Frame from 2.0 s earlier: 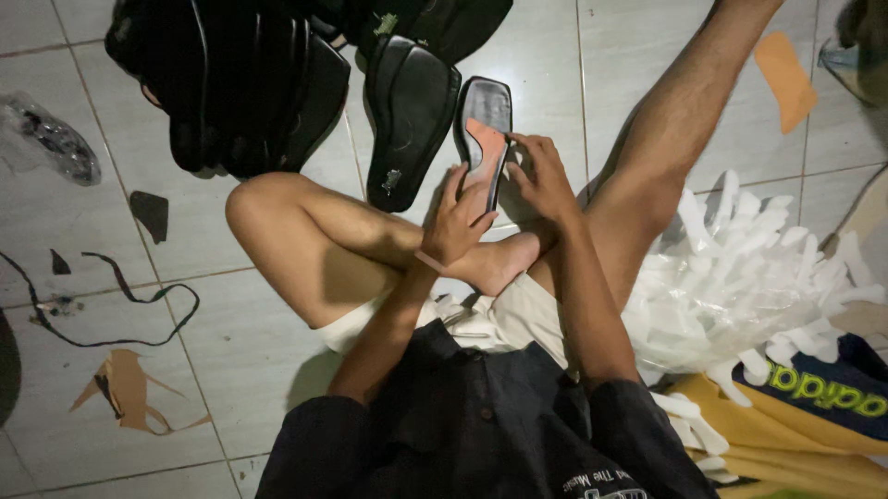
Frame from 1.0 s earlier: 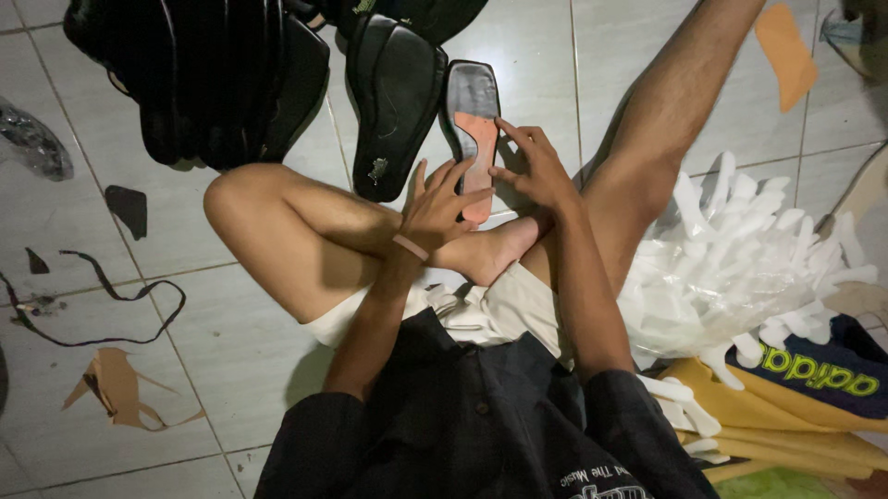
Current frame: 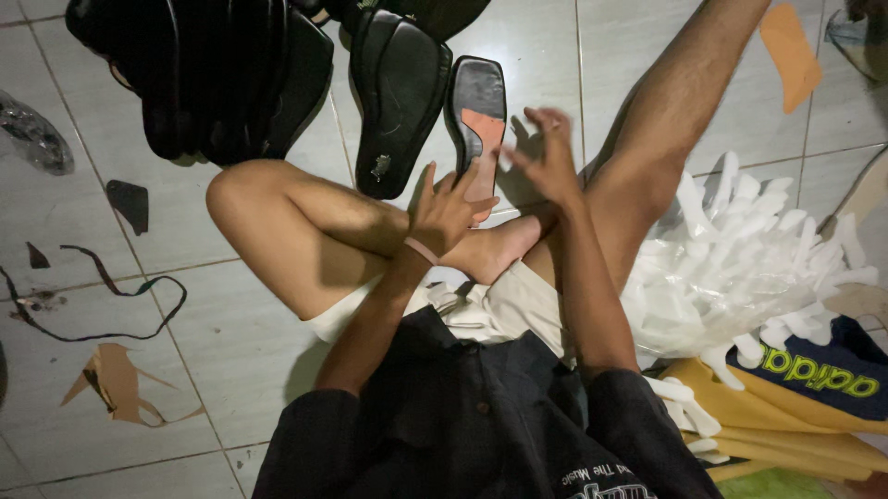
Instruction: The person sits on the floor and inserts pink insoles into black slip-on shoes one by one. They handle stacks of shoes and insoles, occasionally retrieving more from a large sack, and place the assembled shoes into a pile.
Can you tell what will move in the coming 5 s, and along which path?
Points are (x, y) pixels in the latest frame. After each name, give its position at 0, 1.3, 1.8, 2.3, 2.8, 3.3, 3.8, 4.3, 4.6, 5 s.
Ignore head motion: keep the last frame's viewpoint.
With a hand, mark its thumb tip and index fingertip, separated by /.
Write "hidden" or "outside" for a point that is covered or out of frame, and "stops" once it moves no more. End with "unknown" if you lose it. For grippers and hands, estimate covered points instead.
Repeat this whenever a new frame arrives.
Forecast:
pink insole template: (484, 155) (492, 140) (470, 134) (422, 117) (491, 138) (483, 153) stops
black square-toed sole: (479, 130) (493, 116) (493, 131) (415, 81) (365, 85) stops
thin marking pen: hidden (532, 128) (539, 117) (537, 118) (516, 126) (512, 129) (508, 132) (518, 138) (505, 140) (496, 130)
left hand: (474, 218)/(495, 199) (480, 185)/(472, 165) (482, 191)/(464, 161) (430, 170)/(430, 161) (503, 208)/(497, 159) (466, 223)/(489, 183) (467, 223)/(494, 193) (467, 219)/(494, 191) (469, 222)/(494, 191) (471, 218)/(485, 200)
right hand: (510, 146)/(530, 110) (569, 122)/(551, 124) (572, 113)/(554, 114) (575, 111)/(556, 114) (513, 139)/(519, 122) (496, 154)/(505, 118) (495, 151)/(500, 118) (542, 125)/(530, 128) (517, 138)/(506, 135) (496, 153)/(489, 148)

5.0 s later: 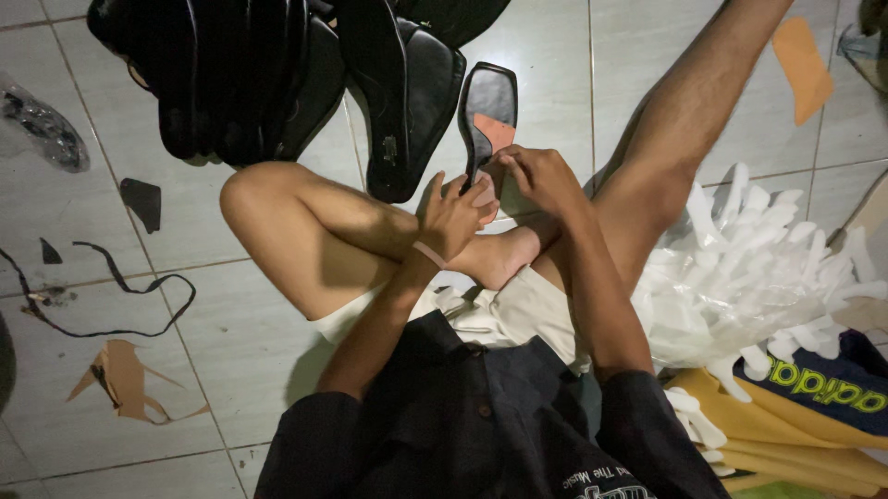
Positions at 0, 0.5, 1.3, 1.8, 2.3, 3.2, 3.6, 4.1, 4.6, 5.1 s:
pink insole template: (493, 159) (490, 141) (493, 141) (486, 153) (484, 157) stops
black square-toed sole: (488, 133) (490, 122) (379, 94) stops
thin marking pen: (508, 136) (496, 122) (535, 136) hidden hidden hidden (541, 127) (534, 127) (528, 128) (522, 128)
left hand: (479, 223)/(494, 206) (493, 189)/(488, 183) (481, 206)/(484, 168) (467, 227)/(479, 176) (465, 225)/(492, 193) (473, 227)/(494, 201) (473, 225)/(493, 199) (470, 223)/(491, 201) (471, 220)/(486, 205) (479, 220)/(498, 201)
right hand: (507, 159)/(500, 154) (518, 119)/(505, 113) (560, 129)/(547, 131) (500, 162)/(508, 114) (502, 169)/(506, 127) (501, 168)/(505, 124) (551, 120)/(548, 119) (549, 157)/(535, 136) (554, 194)/(552, 189) (524, 134)/(529, 124)

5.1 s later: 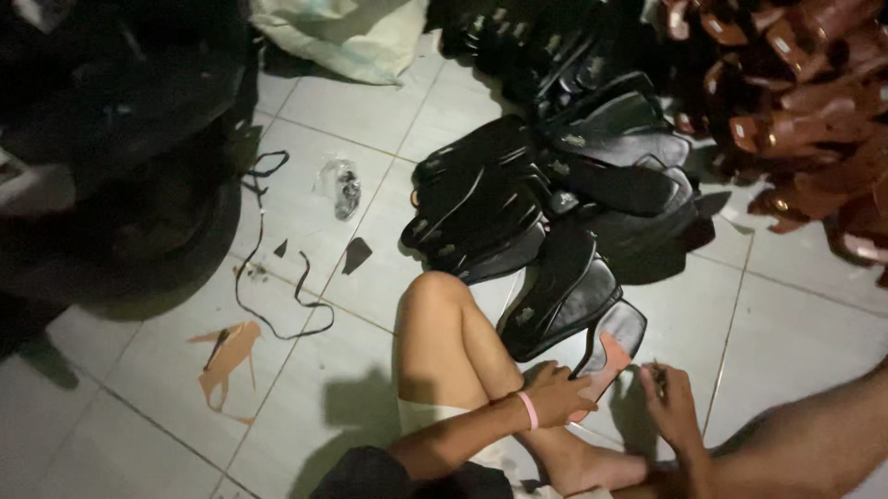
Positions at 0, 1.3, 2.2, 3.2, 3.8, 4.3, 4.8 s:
pink insole template: (604, 374) (602, 365) (607, 343) (602, 370) stops
black square-toed sole: (606, 356) (614, 346) (554, 279) stops
thin marking pen: (642, 366) hidden (675, 372) hidden hidden hidden hidden
left hand: (570, 418)/(595, 412) (582, 421)/(594, 404) (582, 376)/(589, 350) (556, 411)/(593, 397) (559, 418)/(593, 398) stops
right hand: (643, 371)/(649, 367) (622, 348)/(617, 336) (701, 383)/(689, 379) (602, 383)/(630, 351) (604, 383)/(631, 348) (603, 378)/(631, 345) (608, 371)/(635, 345)

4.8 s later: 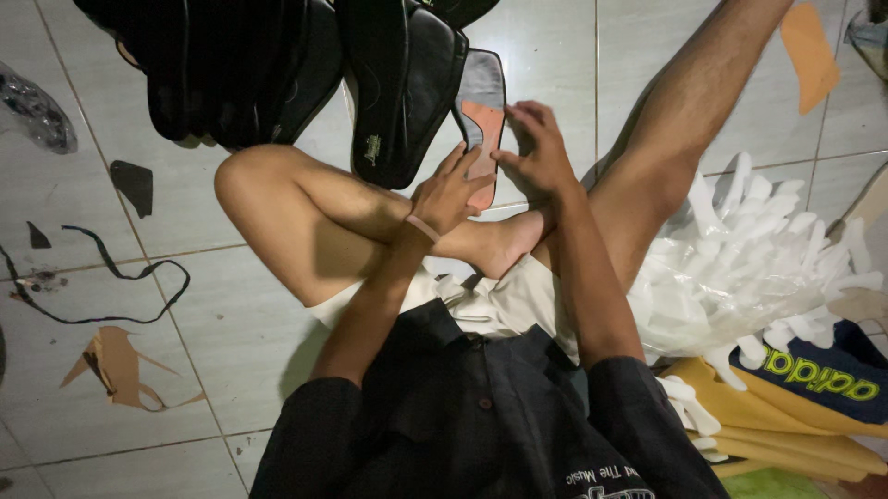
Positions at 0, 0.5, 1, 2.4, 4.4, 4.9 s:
pink insole template: (484, 146) (488, 143) (488, 141) (338, 84) (839, 229) (839, 229)
black square-toed sole: (480, 125) (483, 121) (485, 119) (310, 84) hidden hidden
left hand: (474, 214)/(494, 179) (481, 207)/(489, 179) (486, 213)/(492, 178) (296, 127)/(274, 97) (578, 118)/(579, 92) unknown
right hand: (492, 148)/(507, 100) (501, 139)/(490, 136) (499, 124)/(492, 117) (254, 100)/(374, 106) unknown

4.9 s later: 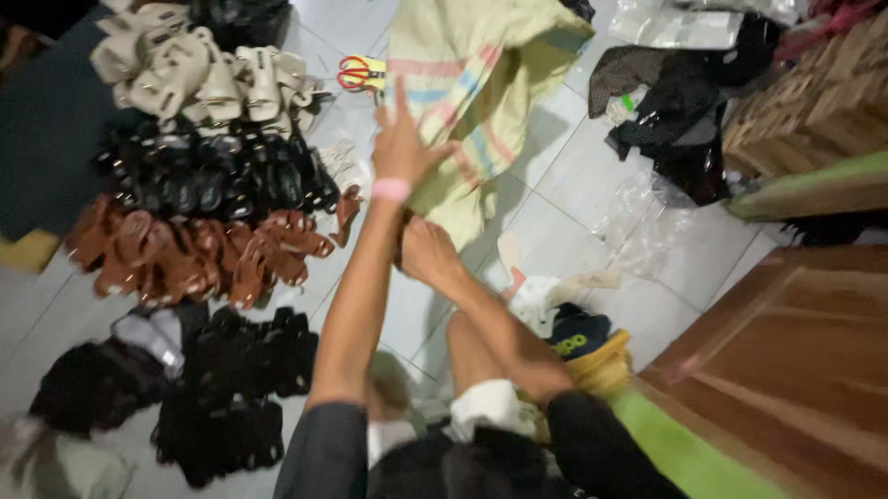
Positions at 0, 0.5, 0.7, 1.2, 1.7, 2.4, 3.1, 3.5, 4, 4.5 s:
pale yellow striped woven sack: (465, 97) (449, 100) (447, 96) (442, 49) (444, 80) (432, 90) (426, 101) (434, 91) (434, 103) (438, 102)
bundle of black soles: hidden (415, 128) (415, 128) (415, 128) (415, 128) (415, 128) (415, 128) (415, 128) (398, 60) (400, 49)
left hand: (444, 150)/(394, 95) (350, 88)/(354, 44) (342, 96)/(354, 76) outside (492, 33)/(436, 50) outside (282, 44)/(293, 64) (351, 54)/(349, 59) (371, 80)/(359, 74) (369, 81)/(351, 72)
right hand: (401, 239)/(402, 226) (472, 138)/(469, 149) (398, 88)/(411, 98) outside (495, 24)/(448, 6) (482, 48)/(475, 54) (388, 24)/(376, 25) (381, 42)/(379, 44) (368, 47)/(365, 42) (363, 41)/(362, 33)

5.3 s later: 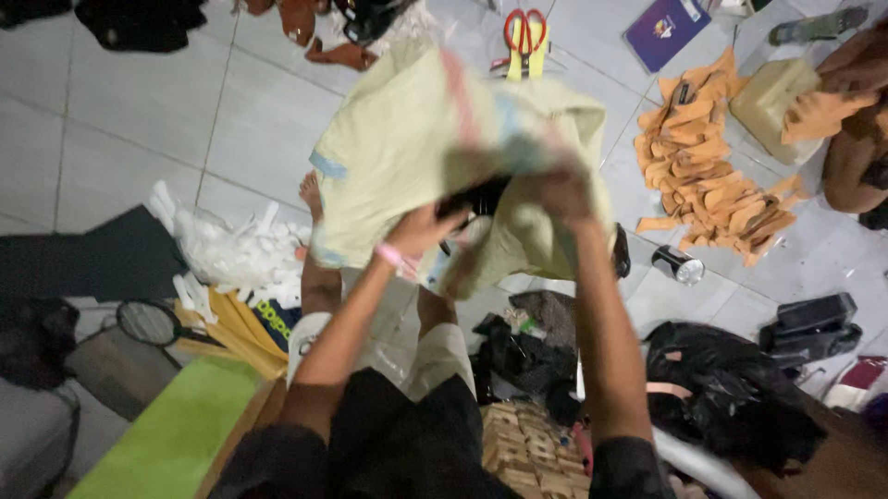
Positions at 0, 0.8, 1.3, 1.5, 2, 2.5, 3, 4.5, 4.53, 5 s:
pale yellow striped woven sack: (461, 166) (446, 150) (448, 153) (460, 162) (471, 161) (464, 162) (455, 168) stops
bundle of black soles: (475, 201) (448, 175) (442, 206) (425, 216) (427, 216) (429, 216) (423, 240) (440, 249) stops
left hand: (463, 201)/(456, 177) (426, 109)/(421, 82) (417, 111)/(408, 83) (421, 113)/(412, 85) (432, 74)/(423, 43) (419, 267)/(406, 240) (424, 174)/(396, 152) (416, 214)/(410, 188) (417, 219)/(409, 188) (456, 202)/(438, 187)
right hand: (534, 131)/(530, 144) (414, 199)/(447, 151) (493, 165)/(509, 146) (545, 174)/(565, 158) (572, 133)/(602, 127) (470, 126)/(498, 95) (423, 192)/(458, 158) (443, 192)/(442, 176) (446, 193)/(441, 179) (448, 196)/(439, 197)

